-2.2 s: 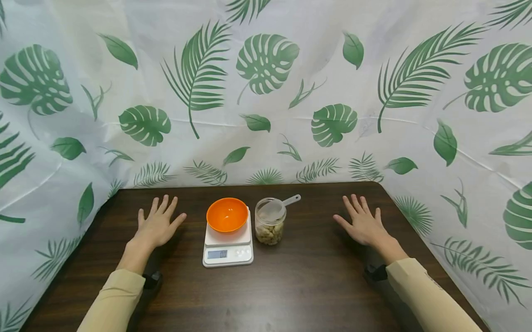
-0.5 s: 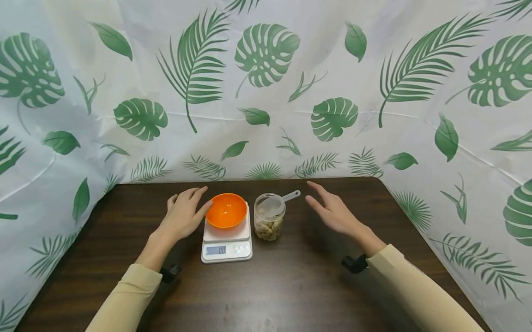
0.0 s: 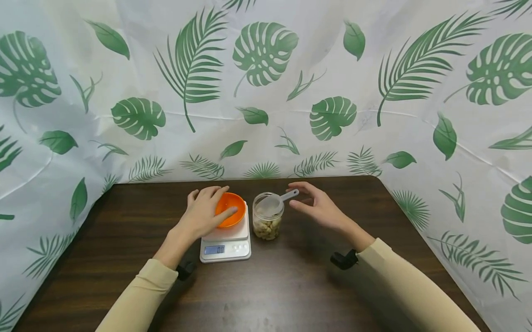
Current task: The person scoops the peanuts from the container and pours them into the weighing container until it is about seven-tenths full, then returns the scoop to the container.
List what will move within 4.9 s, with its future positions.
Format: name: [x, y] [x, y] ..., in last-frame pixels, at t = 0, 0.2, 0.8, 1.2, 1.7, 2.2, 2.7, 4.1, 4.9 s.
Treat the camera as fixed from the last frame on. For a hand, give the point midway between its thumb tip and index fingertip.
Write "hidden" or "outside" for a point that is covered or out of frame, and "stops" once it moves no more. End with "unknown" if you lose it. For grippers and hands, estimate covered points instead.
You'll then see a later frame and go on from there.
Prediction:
translucent plastic scoop: [274, 204] [274, 204] [274, 204] [272, 204] [274, 200] [279, 195] [282, 193] [276, 200] [272, 198]
left hand: [242, 197] [254, 200] [270, 206] [274, 206] [276, 207] stops
right hand: [298, 195] [294, 197] [289, 200] [287, 199] [289, 195] [293, 188] [292, 188] [280, 196] [278, 195]

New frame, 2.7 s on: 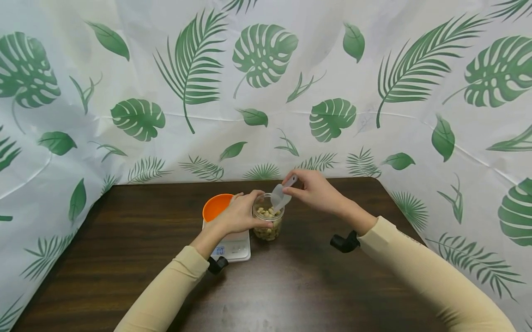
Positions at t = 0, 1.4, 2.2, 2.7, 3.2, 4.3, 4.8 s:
translucent plastic scoop: [282, 194] [276, 201] [272, 200] [274, 198] [272, 202] [270, 199] [274, 195]
right hand: [291, 189] [280, 197] [277, 196] [281, 195] [277, 197] [281, 198] [289, 189]

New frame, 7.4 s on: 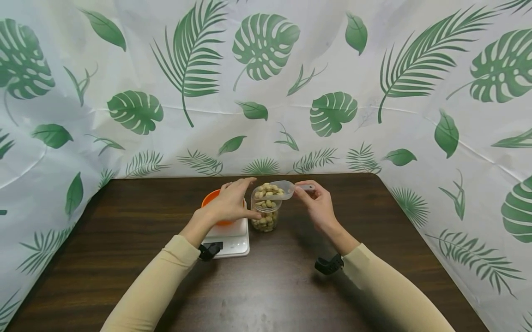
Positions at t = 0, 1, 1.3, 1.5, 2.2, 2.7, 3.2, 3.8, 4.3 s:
translucent plastic scoop: [282, 190] [269, 184] [264, 185] [261, 186] [251, 189] [250, 189] [254, 189] [267, 185] [273, 181]
scoopful of peanuts: [269, 192] [256, 186] [252, 187] [248, 189] [239, 193] [226, 212] stops
left hand: [268, 197] [240, 201] [234, 203] [232, 204] [231, 206] [231, 207] [231, 206] [238, 202] [253, 199]
right hand: [304, 186] [292, 180] [287, 180] [282, 180] [273, 181] [271, 182] [275, 181] [287, 177] [295, 173]

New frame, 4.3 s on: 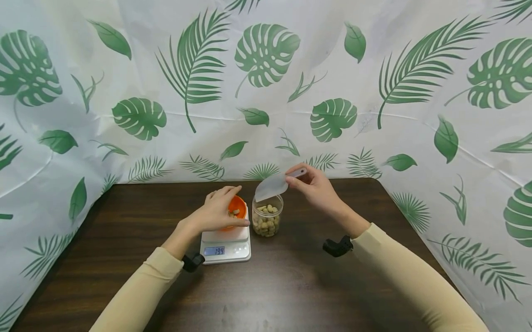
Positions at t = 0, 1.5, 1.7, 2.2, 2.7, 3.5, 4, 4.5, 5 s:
translucent plastic scoop: [274, 185] [271, 196] [268, 198] [269, 200] [270, 200] [264, 204] [266, 202] [267, 197] [268, 196]
left hand: [255, 203] [274, 205] stops
right hand: [295, 177] [278, 197] [275, 200] [275, 201] [278, 199] [270, 203] [271, 199] [277, 193] [280, 189]

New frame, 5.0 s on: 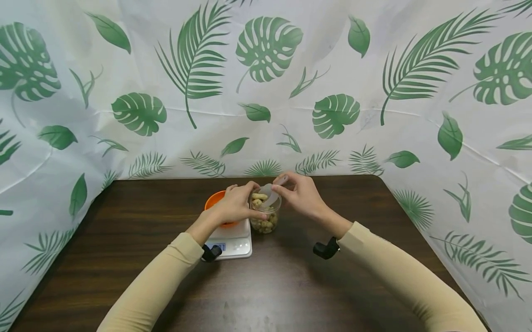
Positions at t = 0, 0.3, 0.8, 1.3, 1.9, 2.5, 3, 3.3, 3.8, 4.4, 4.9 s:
translucent plastic scoop: [269, 194] [270, 194] [272, 193] [275, 192] [273, 195] [277, 191] [279, 191] [282, 190] [277, 186] [265, 184] [256, 188]
scoopful of peanuts: [259, 198] [260, 199] [261, 197] [262, 195] [262, 197] [264, 192] [265, 192] [267, 190] [262, 187] [249, 187] [239, 195]
left hand: [272, 202] [272, 202] [273, 202] [272, 202] [272, 202] [272, 202] [272, 202] [271, 202] [261, 199] [241, 204] [237, 206]
right hand: [281, 186] [284, 187] [290, 186] [295, 186] [290, 189] [297, 186] [301, 187] [303, 185] [298, 181] [284, 179] [275, 181]

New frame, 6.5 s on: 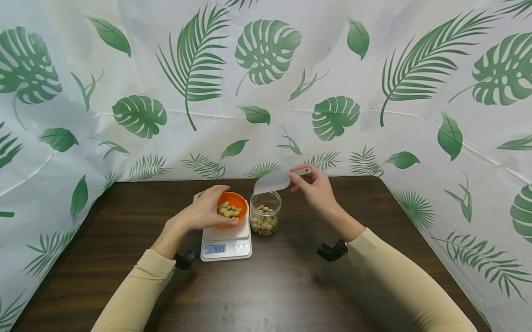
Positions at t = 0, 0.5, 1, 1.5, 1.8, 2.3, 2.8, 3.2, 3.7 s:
translucent plastic scoop: [275, 181] [280, 185] [271, 196] [270, 199] [268, 201] [264, 204] [263, 202] [264, 201] [267, 196]
left hand: [242, 203] [256, 199] [267, 201] [271, 204] stops
right hand: [299, 173] [299, 176] [286, 187] [279, 192] [277, 196] [273, 198] [272, 197] [274, 195] [283, 187]

